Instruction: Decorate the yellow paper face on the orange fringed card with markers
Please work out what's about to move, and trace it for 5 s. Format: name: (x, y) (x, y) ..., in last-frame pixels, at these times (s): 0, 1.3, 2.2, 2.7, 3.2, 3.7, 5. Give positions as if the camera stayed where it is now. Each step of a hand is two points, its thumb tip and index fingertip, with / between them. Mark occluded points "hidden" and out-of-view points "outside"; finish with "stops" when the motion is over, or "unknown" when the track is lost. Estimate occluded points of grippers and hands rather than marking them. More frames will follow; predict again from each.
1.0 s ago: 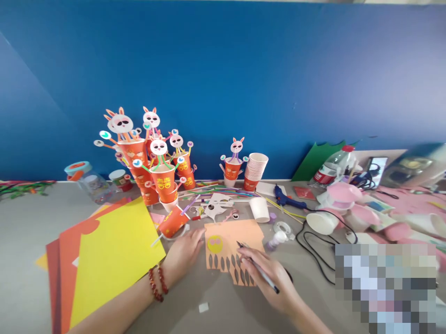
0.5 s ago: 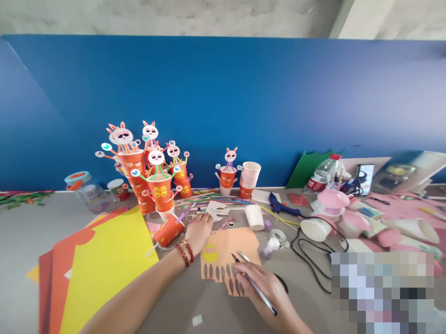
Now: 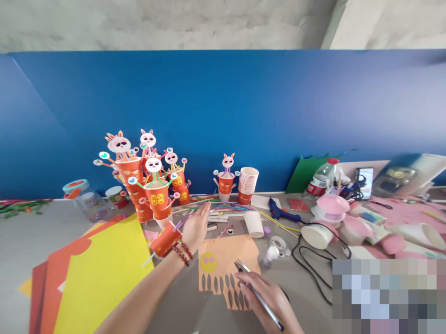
black and clear pen: (259, 296) (259, 292) (270, 286) (261, 280) (269, 306) (228, 251) (222, 233)
left hand: (203, 216)/(210, 203) (211, 222)/(214, 224) (224, 223)/(222, 228) (231, 244)/(228, 246) (230, 275)/(221, 300) (214, 257)/(220, 256) (199, 237)/(203, 228)
right hand: (246, 287)/(236, 281) (245, 282)/(237, 280) (257, 274)/(256, 272) (253, 272)/(250, 271) (254, 288)/(254, 303) (234, 261)/(231, 251) (230, 271)/(226, 270)

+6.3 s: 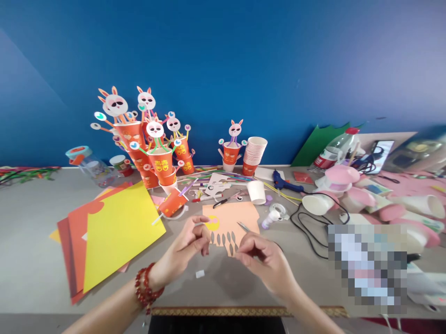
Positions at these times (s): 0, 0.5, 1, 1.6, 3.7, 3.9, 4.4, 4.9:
left hand: (207, 234)/(209, 224) (222, 239)/(217, 223) (218, 235)/(218, 220) (179, 234)/(182, 214) unknown
right hand: (236, 251)/(242, 260) (226, 247)/(218, 249) (223, 244)/(219, 249) (305, 233)/(302, 248) (248, 252)/(239, 255) (248, 265)/(234, 258) (265, 267)/(247, 278) (262, 270)/(253, 274)

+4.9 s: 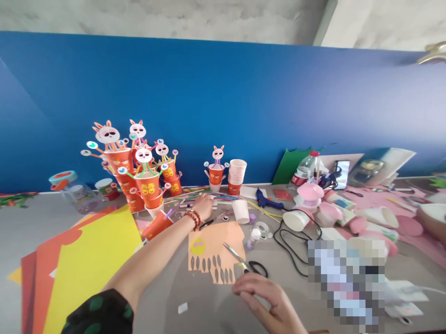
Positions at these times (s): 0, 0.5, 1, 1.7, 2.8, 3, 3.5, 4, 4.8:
white marker: hidden (209, 188) (240, 226) (279, 257) (211, 238) stops
left hand: (220, 206)/(218, 199) (208, 180)/(207, 180) (238, 233)/(240, 224) (192, 229)/(193, 232) (189, 262)/(198, 254) stops
right hand: (243, 292)/(234, 298) (244, 277)/(234, 275) (232, 227)/(235, 235) (278, 251)/(271, 250) (201, 237)/(203, 241) (203, 239)/(206, 244) stops

